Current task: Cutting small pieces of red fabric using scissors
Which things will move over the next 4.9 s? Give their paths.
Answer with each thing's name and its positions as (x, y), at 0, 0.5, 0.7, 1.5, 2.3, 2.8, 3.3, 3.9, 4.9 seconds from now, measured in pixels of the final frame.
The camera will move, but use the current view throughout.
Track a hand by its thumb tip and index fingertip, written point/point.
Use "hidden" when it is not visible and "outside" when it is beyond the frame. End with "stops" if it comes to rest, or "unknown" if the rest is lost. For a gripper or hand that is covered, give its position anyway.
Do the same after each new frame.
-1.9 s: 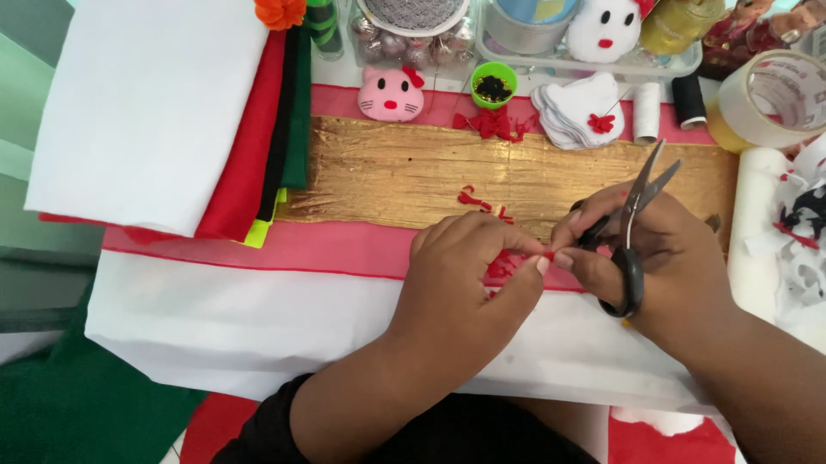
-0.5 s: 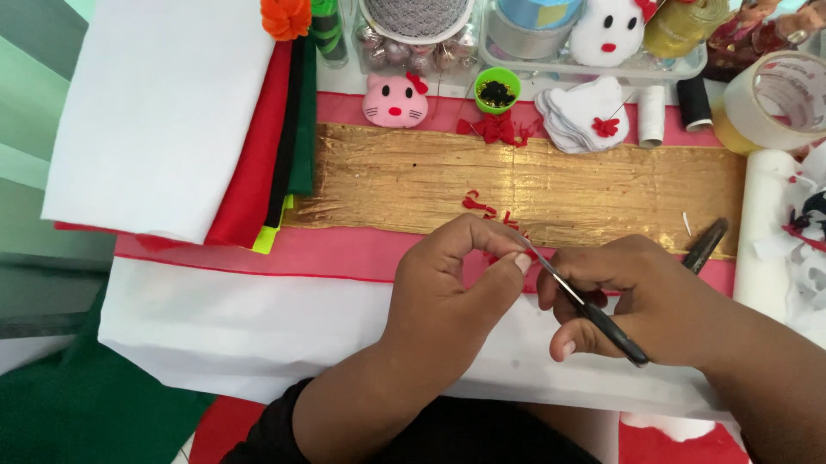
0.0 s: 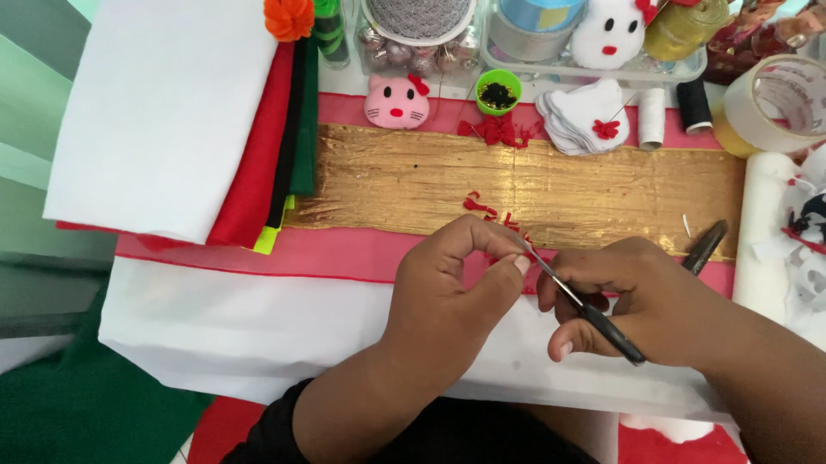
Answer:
black-handled scissors: (576, 299) (575, 299) (574, 296) (625, 231) (579, 307) stops
tiny red felt piece: (530, 256) (528, 255) (528, 254) (559, 272) (533, 265) stops
left hand: (518, 263)/(518, 268) (517, 261)/(516, 267) (518, 261)/(517, 265) (541, 280)/(549, 269) (518, 269)/(518, 275) (516, 271)/(516, 277) (514, 273)/(511, 280) stops
right hand: (544, 351)/(552, 316) (542, 347)/(552, 316) (542, 346)/(553, 312) (581, 263)/(579, 251) (551, 359)/(554, 322) (542, 357)/(550, 320) (546, 358)/(553, 322) (542, 357)/(551, 323) (551, 359)/(551, 324)

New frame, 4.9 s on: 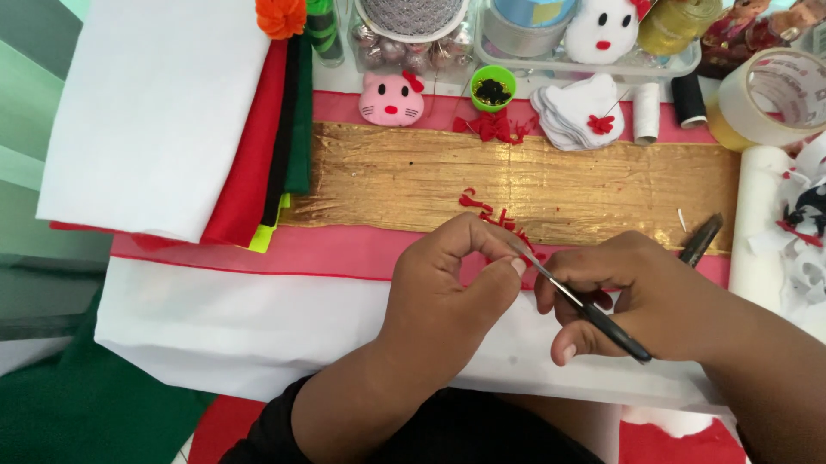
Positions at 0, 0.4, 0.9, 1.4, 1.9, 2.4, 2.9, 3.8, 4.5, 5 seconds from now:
black-handled scissors: (574, 299) (572, 298) (575, 299) (570, 294) (574, 295) (576, 297) (571, 292) (626, 219) (655, 230) (659, 219)
tiny red felt piece: (525, 260) (525, 259) (525, 259) (523, 258) (523, 258) (524, 258) (524, 256) (578, 274) (560, 255) (553, 257)
left hand: (511, 266)/(508, 274) (512, 264)/(508, 272) (512, 263)/(509, 271) (510, 262)/(507, 270) (512, 261)/(507, 272) (512, 260)/(509, 271) (511, 262)/(508, 267) (554, 274)/(564, 276) (545, 264)/(552, 252) (539, 266)/(542, 266)
right hand: (550, 352)/(550, 318) (546, 351)/(547, 318) (551, 352)/(549, 318) (547, 350)/(547, 313) (551, 352)/(548, 315) (554, 355)/(548, 316) (548, 349)/(548, 311) (583, 264)/(580, 231) (576, 260)/(598, 234) (581, 249)/(603, 223)

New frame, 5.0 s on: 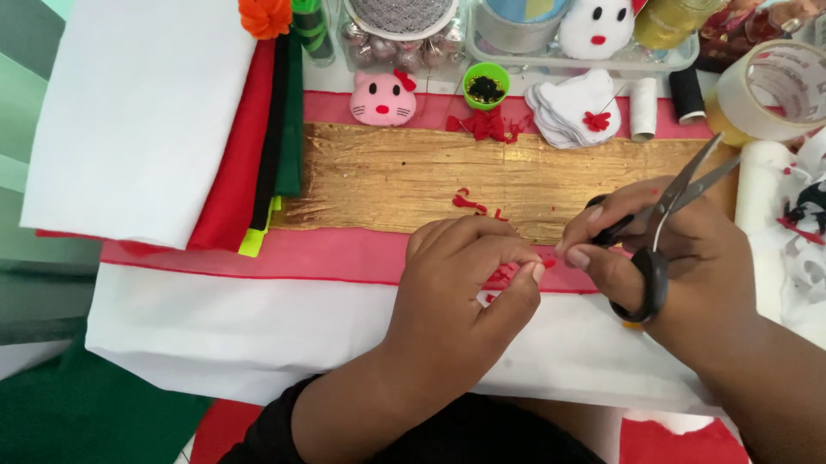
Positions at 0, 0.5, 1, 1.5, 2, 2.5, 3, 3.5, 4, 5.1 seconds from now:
black-handled scissors: (656, 222) (573, 281) (561, 293) (559, 290) (558, 289) (560, 285) (568, 301) (629, 242) (635, 229) (568, 311)
tiny red felt piece: (547, 262) (527, 250) (533, 251) (535, 253) (534, 252) (527, 254) (523, 262) (548, 280) (550, 260) (523, 269)
left hand: (532, 271)/(536, 271) (507, 256)/(512, 261) (514, 260)/(518, 262) (518, 259)/(518, 258) (517, 261)/(519, 256) (506, 262)/(509, 266) (506, 267)/(506, 270) (532, 290)/(528, 290) (531, 278)/(538, 273) (509, 279)/(514, 279)
right hand: (576, 252)/(599, 225) (536, 333)/(531, 281) (537, 351)/(525, 304) (528, 348)/(530, 307) (527, 345)/(531, 310) (525, 332)/(532, 313) (542, 355)/(546, 321) (568, 283)/(580, 250) (564, 263)/(588, 237) (544, 373)/(547, 333)

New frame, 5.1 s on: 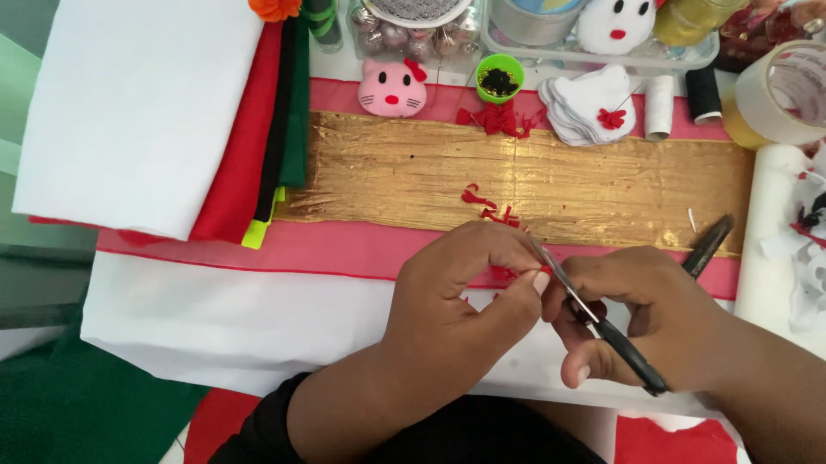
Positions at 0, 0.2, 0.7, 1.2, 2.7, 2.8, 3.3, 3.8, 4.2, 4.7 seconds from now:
black-handled scissors: (587, 313) (595, 311) (600, 317) (598, 314) (723, 96) (707, 91) (685, 91) (712, 92) (621, 161) (575, 243)
tiny red felt piece: (545, 269) (550, 270) (552, 277) (548, 275) (653, 114) hidden hidden hidden hidden hidden
left hand: (529, 279)/(535, 280) (535, 277)/(536, 281) (540, 279)/(542, 280) (537, 278)/(531, 283) (563, 293)/(566, 289) (568, 295)/(570, 285) (573, 300)/(575, 280) (566, 290)/(569, 277) (519, 249)/(499, 186) (548, 262)/(542, 252)
right hand: (563, 377)/(562, 334) (570, 374)/(564, 329) (575, 380)/(559, 326) (570, 376)/(561, 327) (662, 117)/(697, 88) (664, 114)/(683, 90) (652, 113)/(668, 84) (660, 107)/(690, 75) (581, 177)/(602, 132) (560, 222)/(533, 218)

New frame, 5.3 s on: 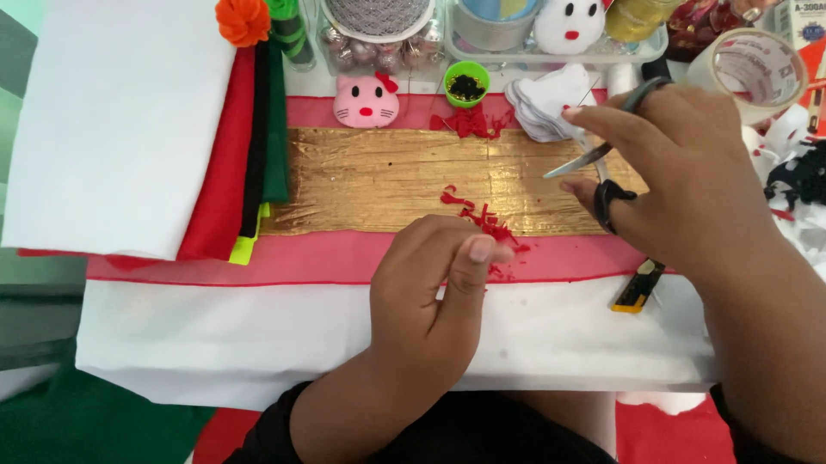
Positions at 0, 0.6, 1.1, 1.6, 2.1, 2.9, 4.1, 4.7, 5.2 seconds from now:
black-handled scissors: (601, 155) (482, 268) (590, 177) (600, 207) (571, 206) (604, 204) (632, 174) (627, 187) (623, 191)
red felt strip: hidden hidden (534, 215) (532, 232) (516, 228) (536, 234) (539, 223) (531, 235) (541, 235)
left hand: (474, 245)/(507, 255) (431, 275)/(432, 264) (502, 253)/(512, 218) (515, 253)/(517, 247) (485, 242)/(488, 239) (510, 250)/(514, 248) (521, 254)/(519, 226) (521, 250)/(519, 239) (525, 264)/(526, 251)
right hand: (564, 177)/(575, 113) (466, 286)/(458, 251) (537, 216)/(552, 187) (538, 243)/(554, 219) (542, 227)/(535, 203) (553, 237)/(560, 207) (561, 220)/(584, 187) (558, 225)/(575, 200) (558, 230)/(578, 203)

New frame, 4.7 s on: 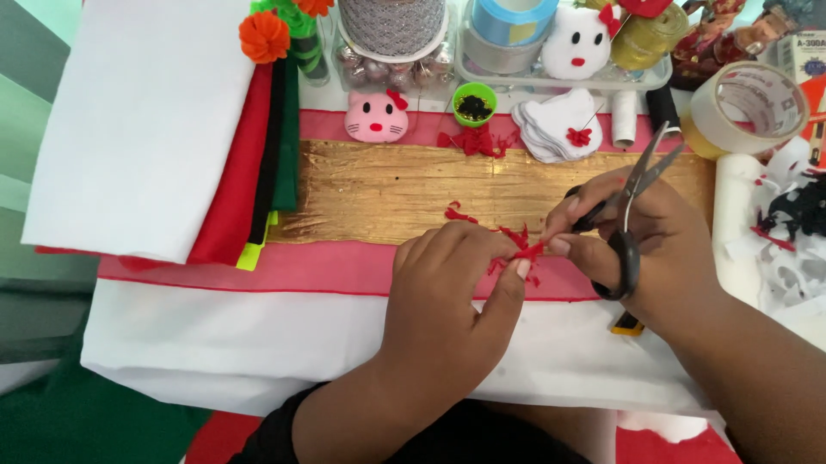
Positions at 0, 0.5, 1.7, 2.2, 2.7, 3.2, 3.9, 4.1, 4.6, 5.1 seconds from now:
black-handled scissors: (625, 209) (620, 213) (530, 243) (566, 208) (599, 213) (574, 232) (686, 218) (631, 242) (635, 257) (619, 268)
red felt strip: (529, 251) (539, 252) (505, 236) (518, 245) (525, 248) (523, 242) (546, 271) (539, 262) (543, 252) (546, 261)
left hand: (518, 266)/(517, 255) (523, 279)/(524, 267) (485, 253)/(500, 238) (508, 268)/(510, 235) (517, 270)/(515, 261) (509, 261)/(508, 258) (525, 286)/(529, 280) (528, 282)/(535, 276) (529, 269)/(518, 279) (526, 281)/(524, 275)
right hand: (557, 243)/(574, 220) (557, 248)/(577, 222) (523, 265)/(508, 229) (541, 246)/(536, 214) (543, 258)/(553, 213) (536, 260)/(537, 228) (584, 266)/(603, 207) (561, 279)/(573, 236) (563, 283)/(577, 240) (554, 290)/(561, 244)

